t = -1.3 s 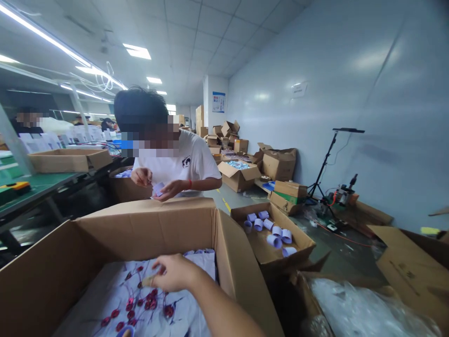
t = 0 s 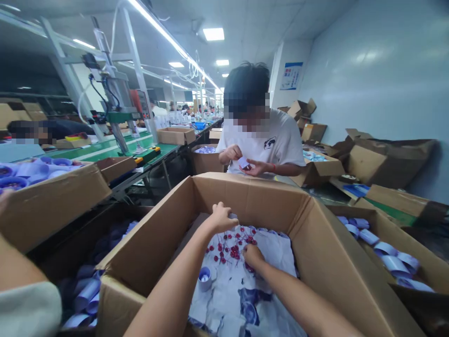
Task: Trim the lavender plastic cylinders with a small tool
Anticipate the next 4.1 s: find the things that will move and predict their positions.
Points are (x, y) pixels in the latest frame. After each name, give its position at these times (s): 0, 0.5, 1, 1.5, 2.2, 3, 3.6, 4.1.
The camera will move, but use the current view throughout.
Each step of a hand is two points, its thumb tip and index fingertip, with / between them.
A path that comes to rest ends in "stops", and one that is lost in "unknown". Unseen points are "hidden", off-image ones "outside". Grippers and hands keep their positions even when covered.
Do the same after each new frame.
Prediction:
lavender plastic cylinder: (231, 217) (233, 233) (232, 228) (232, 222) (230, 209) (239, 212) (254, 226) (255, 229)
small red wired component: hidden (250, 219) (261, 223) (264, 215) (265, 221) (261, 223) (255, 227) hidden
left hand: (236, 221)/(231, 222) (249, 219)/(246, 225) unknown

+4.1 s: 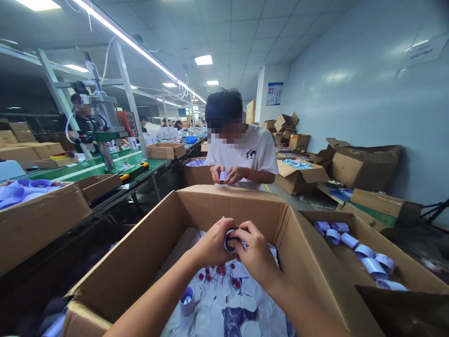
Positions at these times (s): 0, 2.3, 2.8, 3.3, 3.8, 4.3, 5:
lavender plastic cylinder: (187, 301) hidden (212, 229) (211, 224) (212, 224) (208, 226) hidden
small red wired component: hidden hidden hidden hidden hidden (240, 276) (229, 229)
right hand: (237, 240)/(229, 240) (222, 252)/(238, 250) (246, 311)/(245, 303) (239, 301)/(233, 295) (240, 302)/(234, 299) (242, 286)/(238, 283) (230, 228)/(233, 225)

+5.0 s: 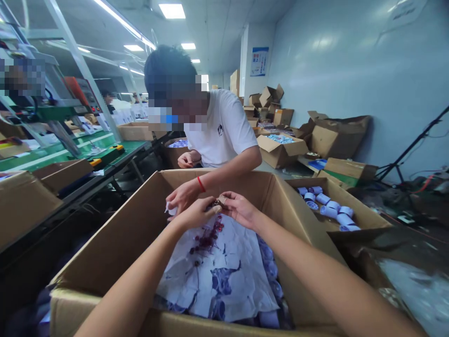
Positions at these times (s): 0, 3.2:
small red wired component: (217, 202) (200, 184)
left hand: (220, 207)/(219, 210) (206, 185)/(205, 188)

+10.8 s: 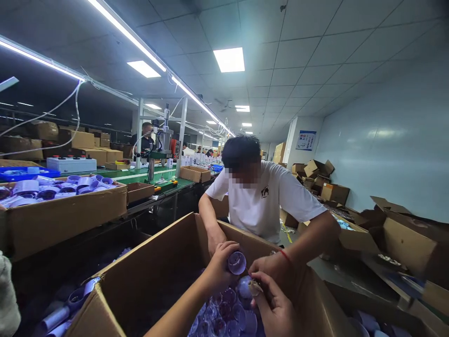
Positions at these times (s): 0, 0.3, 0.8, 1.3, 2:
lavender plastic cylinder: (236, 263) (234, 262) (238, 267) (245, 272) (250, 287)
small red wired component: (254, 284) (253, 285) (255, 279) (258, 274) hidden
left hand: (237, 275)/(242, 251) (235, 273)/(239, 251) (240, 280)/(243, 255) (245, 274)/(248, 261) (246, 288)/(253, 273)

